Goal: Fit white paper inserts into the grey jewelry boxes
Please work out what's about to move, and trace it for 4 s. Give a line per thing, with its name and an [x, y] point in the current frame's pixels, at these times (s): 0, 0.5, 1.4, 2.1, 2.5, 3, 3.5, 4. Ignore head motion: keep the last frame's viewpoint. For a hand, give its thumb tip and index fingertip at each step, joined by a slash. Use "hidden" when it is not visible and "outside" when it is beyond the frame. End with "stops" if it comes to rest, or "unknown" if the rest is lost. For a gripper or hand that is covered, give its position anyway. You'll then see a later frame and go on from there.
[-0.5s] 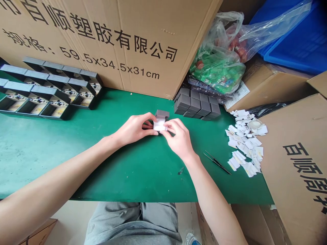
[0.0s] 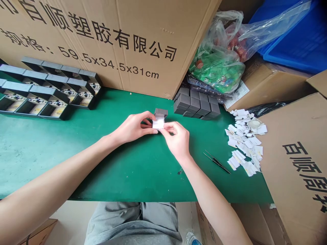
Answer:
left hand: [160, 132]/[155, 123] [162, 130]/[154, 123] [157, 122]/[153, 116] [161, 126]/[159, 115] [161, 125]/[158, 116] [162, 125]/[161, 114] [161, 125]/[161, 114] [164, 124]/[163, 110]
right hand: [161, 128]/[162, 130] [163, 123]/[166, 122] [166, 121]/[164, 121] [165, 122]/[164, 122] [166, 122]/[164, 122] [165, 118]/[166, 122] stops

